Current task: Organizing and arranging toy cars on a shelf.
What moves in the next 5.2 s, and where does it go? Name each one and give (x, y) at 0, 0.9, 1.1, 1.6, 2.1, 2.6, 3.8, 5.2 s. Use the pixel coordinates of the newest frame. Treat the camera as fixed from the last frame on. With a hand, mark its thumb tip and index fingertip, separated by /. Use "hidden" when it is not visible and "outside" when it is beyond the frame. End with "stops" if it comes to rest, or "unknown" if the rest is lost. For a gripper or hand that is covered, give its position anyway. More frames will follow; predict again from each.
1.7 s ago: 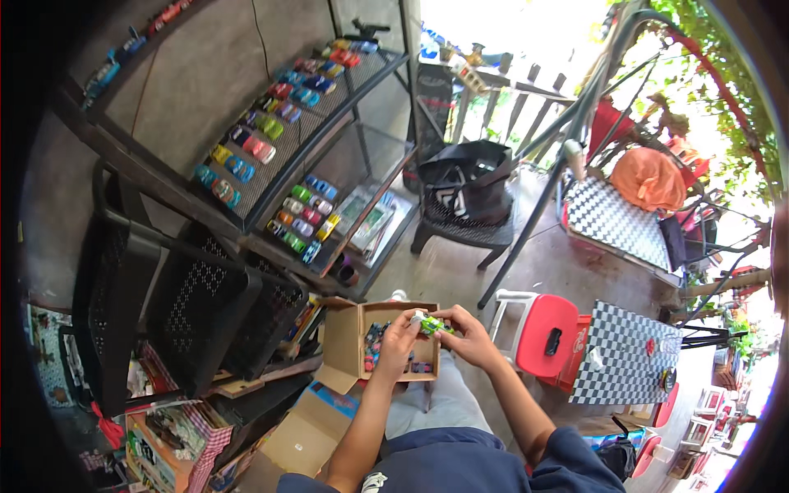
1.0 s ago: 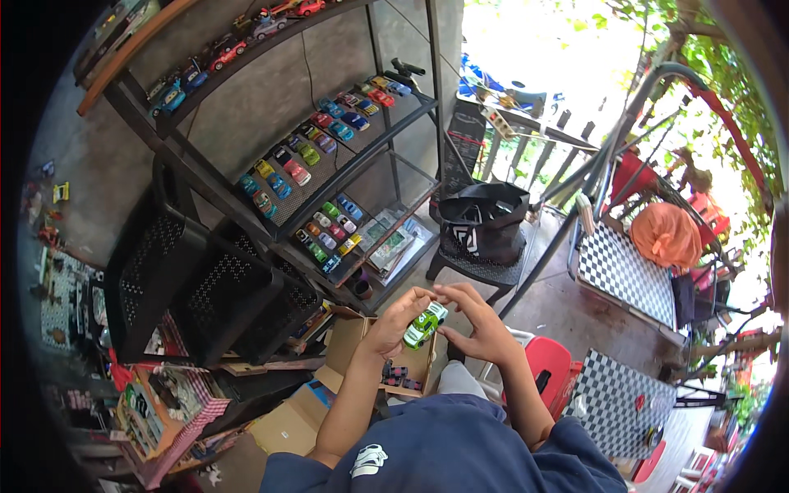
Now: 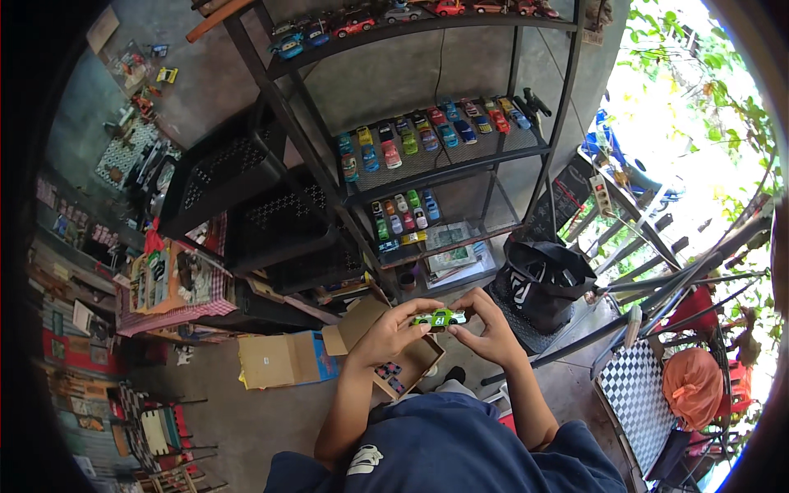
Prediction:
green and white toy car: (439, 319) (461, 272) (479, 259) (494, 252) (480, 262) (461, 260) (438, 249) (438, 235)
left hand: (428, 327)/(442, 308) (456, 281)/(455, 260) (474, 265)/(473, 248) (486, 267)/(485, 250) (479, 279)/(466, 258) (465, 280)/(453, 268) (441, 257)/(436, 257) (428, 241)/(431, 231)
right hand: (452, 331)/(455, 310) (461, 286)/(467, 266) (481, 272)/(486, 254) (500, 264)/(500, 246) (490, 267)/(483, 250) (475, 259)/(464, 240) (467, 261)/(463, 236) (466, 266)/(460, 233)

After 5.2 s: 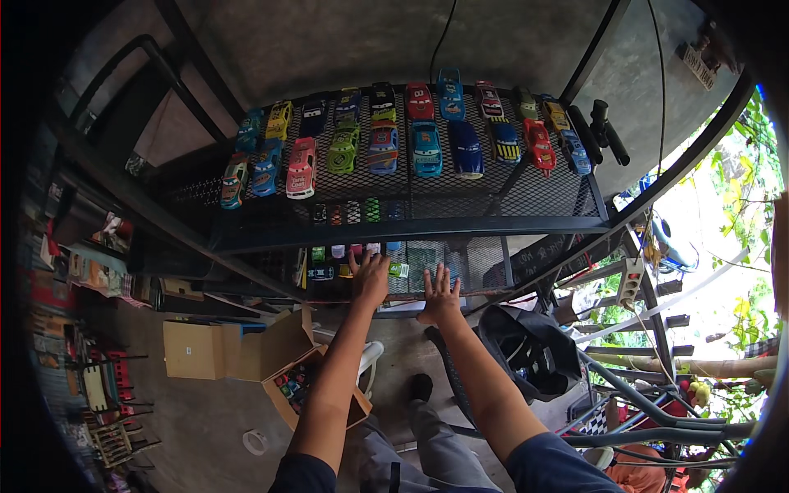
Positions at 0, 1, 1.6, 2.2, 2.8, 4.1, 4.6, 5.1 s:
left hand: (381, 273)/(388, 260) (360, 279)/(363, 263) (372, 280)/(371, 258) (371, 279)/(376, 261) (377, 304)/(369, 278) (305, 427)/(306, 425) (290, 416)/(292, 416) (280, 423)/(279, 420)
right hand: (423, 317)/(429, 269) (422, 318)/(428, 269) (423, 315)/(430, 269) (421, 316)/(428, 270) (424, 316)/(430, 269) (436, 458)/(437, 457) (396, 450)/(396, 446) (392, 447)/(393, 444)

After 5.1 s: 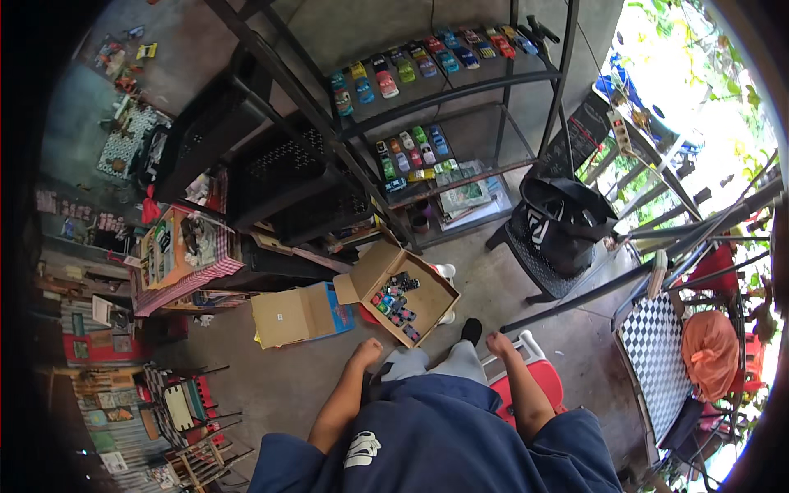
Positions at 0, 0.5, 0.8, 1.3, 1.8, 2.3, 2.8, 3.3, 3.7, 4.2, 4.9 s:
blue toy car: hidden hidden hidden hidden hidden (409, 301) (404, 309) (402, 305) (393, 302) (420, 292) (450, 300)
dark toy car with pink markings: hidden (397, 310) (397, 310) (401, 303) (395, 300) (407, 290) (406, 287) hidden hidden hidden hidden
left hand: (384, 346)/(383, 346) (393, 323)/(393, 318) (389, 317)/(391, 309) (406, 320)/(403, 308) (409, 327)/(406, 316) (408, 304)/(405, 295) (399, 315)/(398, 304) (398, 309)/(407, 298) (383, 313)/(394, 296) (409, 305)/(417, 285) (443, 310)/(444, 299)
right hand: (489, 341)/(490, 340) (443, 337)/(445, 332) (417, 327)/(421, 318) (410, 329)/(418, 322) (413, 328)/(420, 330) (416, 312)/(418, 316) (417, 311)/(414, 311) (404, 316)/(407, 302) (392, 315)/(401, 298) (425, 306)/(433, 290) (459, 303)/(454, 286)

